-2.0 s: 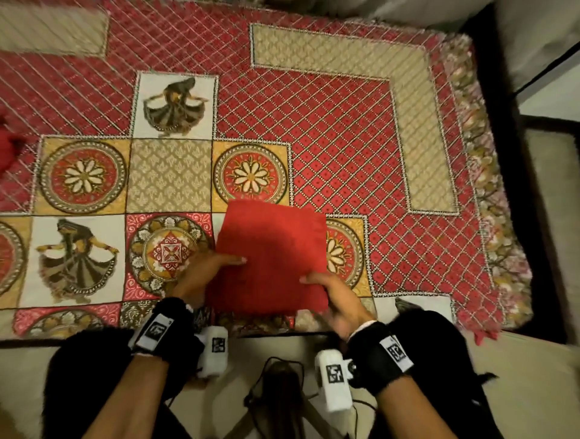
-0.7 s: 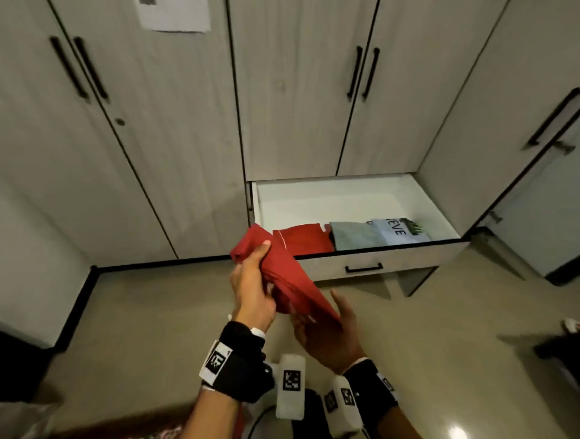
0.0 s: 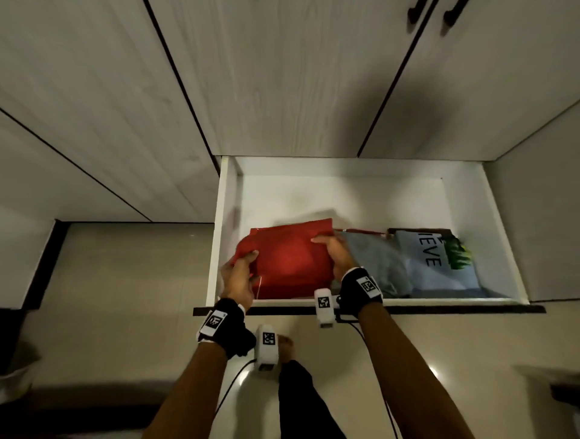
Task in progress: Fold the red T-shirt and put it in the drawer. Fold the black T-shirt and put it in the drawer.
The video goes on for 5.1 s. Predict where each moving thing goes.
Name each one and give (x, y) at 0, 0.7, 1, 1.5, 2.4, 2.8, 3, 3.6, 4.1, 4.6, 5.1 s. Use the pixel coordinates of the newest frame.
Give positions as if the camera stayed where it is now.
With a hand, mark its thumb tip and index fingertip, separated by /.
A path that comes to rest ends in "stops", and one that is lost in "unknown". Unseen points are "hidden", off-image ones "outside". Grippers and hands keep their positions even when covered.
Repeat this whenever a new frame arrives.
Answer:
folded red T-shirt: (288, 260) (277, 264) (277, 264) hidden hidden hidden hidden hidden hidden hidden hidden
left hand: (259, 258)/(256, 254) outside outside unknown
right hand: (309, 244)/(314, 234) (214, 404)/(212, 407) outside outside unknown

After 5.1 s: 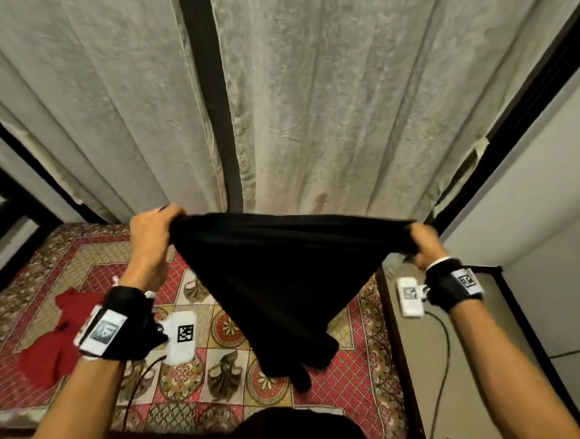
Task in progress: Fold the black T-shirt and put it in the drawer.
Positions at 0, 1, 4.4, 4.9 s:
black T-shirt with green print: (288, 276) (331, 255) (237, 337) (233, 342)
left hand: (187, 211)/(181, 220) (330, 201)/(338, 198) (226, 362)/(228, 357) (177, 374)/(164, 369)
right hand: (403, 228)/(397, 223) (337, 210)/(341, 194) (307, 308)/(323, 324) (304, 380)/(313, 380)

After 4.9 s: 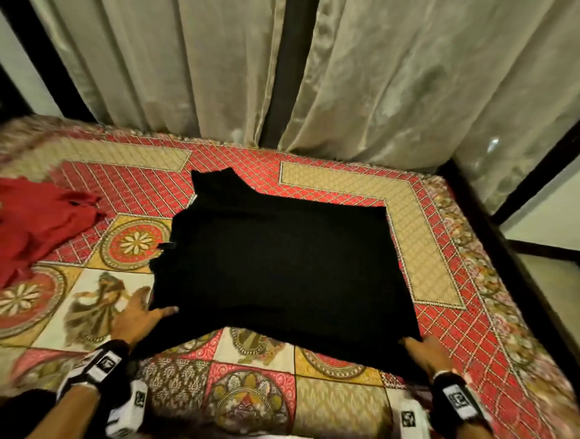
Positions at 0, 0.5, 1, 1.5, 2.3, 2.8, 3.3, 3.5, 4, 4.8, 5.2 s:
black T-shirt with green print: (281, 267) (277, 277) (278, 291) (280, 285) (291, 283) (284, 289) (283, 321) (283, 324) (278, 325) (282, 327) (282, 328)
left hand: (179, 307)/(156, 302) (153, 322)/(151, 325) (129, 350)/(117, 381) (167, 282)/(154, 270) (254, 210)/(257, 198) (228, 211)/(234, 196) (161, 341)/(176, 327) (178, 348)/(184, 336) (181, 382)/(194, 360) (162, 403)/(154, 387) (148, 292)/(138, 281)
right hand: (398, 342)/(407, 347) (426, 355)/(422, 325) (432, 393)/(427, 374) (393, 336)/(399, 324) (368, 222)/(369, 213) (392, 230)/(387, 224) (420, 355)/(412, 347) (425, 366)/(416, 357) (420, 396)/(416, 380) (220, 418)/(222, 387) (221, 392)/(223, 356)

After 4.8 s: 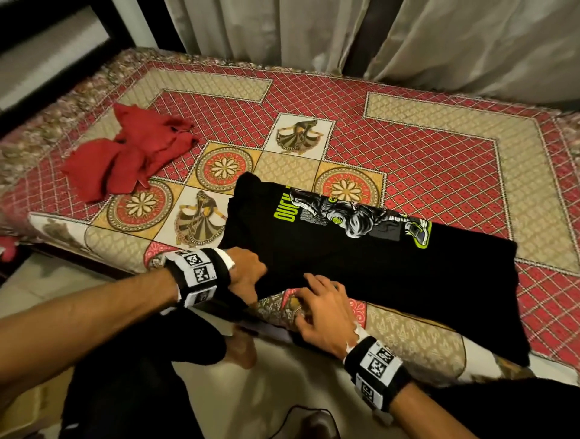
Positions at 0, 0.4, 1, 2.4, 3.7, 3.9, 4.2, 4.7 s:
black T-shirt with green print: (358, 258) (353, 264) (331, 253) (339, 253) stops
left hand: (251, 297)/(244, 285) (236, 210)/(228, 200) (242, 231)/(226, 232) (278, 204)/(270, 184) (307, 280)/(306, 278) (313, 280)/(321, 254) (304, 238)/(309, 217) (253, 205)/(246, 187)
right hand: (298, 320)/(299, 298) (299, 300)/(300, 273) (236, 161)/(259, 174) (455, 246)/(490, 240) (531, 342)/(541, 327) (480, 307)/(493, 286) (476, 262)/(492, 254) (453, 249)/(486, 234)

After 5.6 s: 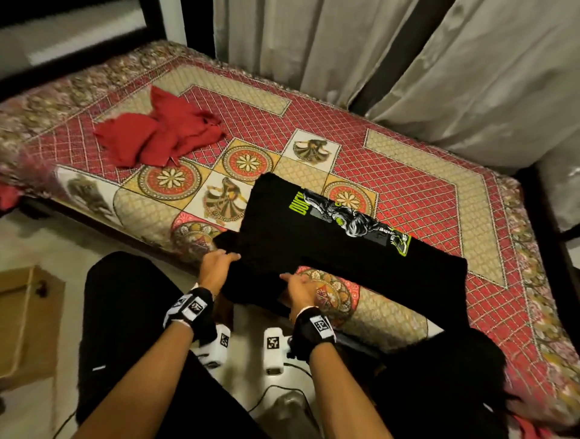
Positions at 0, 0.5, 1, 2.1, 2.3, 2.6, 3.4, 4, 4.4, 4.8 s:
black T-shirt with green print: (344, 252) (345, 246) (348, 246) (347, 247) (348, 245) (349, 250) (362, 238) (355, 237) (355, 237) (348, 249)
left hand: (238, 259)/(230, 264) (251, 235)/(256, 235) (291, 216)/(288, 199) (251, 251)/(238, 242) (260, 259)/(243, 244) (255, 252)/(248, 268) (263, 196)/(269, 198) (290, 227)/(281, 204) (371, 285)/(374, 263) unknown
right hand: (278, 279)/(282, 280) (276, 268)/(274, 268) (310, 223)/(317, 216) (290, 275)/(299, 273) (277, 257)/(284, 266) (277, 260)/(277, 264) (323, 217)/(315, 223) (294, 229)/(313, 216) (406, 226)/(412, 227) (453, 265)/(460, 271)

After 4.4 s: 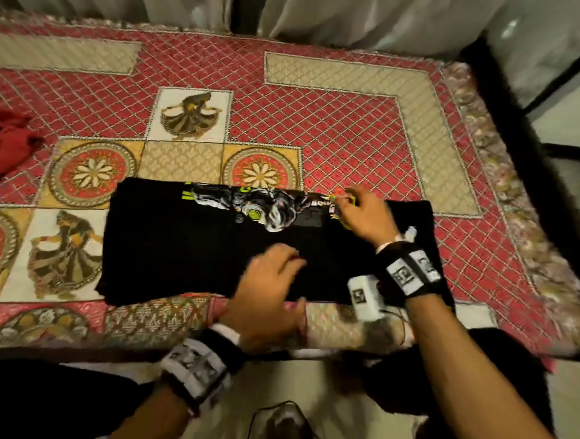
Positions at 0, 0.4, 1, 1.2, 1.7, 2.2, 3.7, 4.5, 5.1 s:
black T-shirt with green print: (270, 243) (279, 247) (254, 246) (230, 244) (228, 243) (235, 243) (215, 240) (227, 242) (249, 247)
right hand: (341, 195)/(352, 188) (416, 213)/(425, 218) (334, 151)/(343, 159) (272, 174)/(289, 185) (327, 213)/(332, 190) (336, 199)/(348, 204) (295, 186)/(295, 170) (328, 194)/(339, 197) (353, 189)/(353, 193)

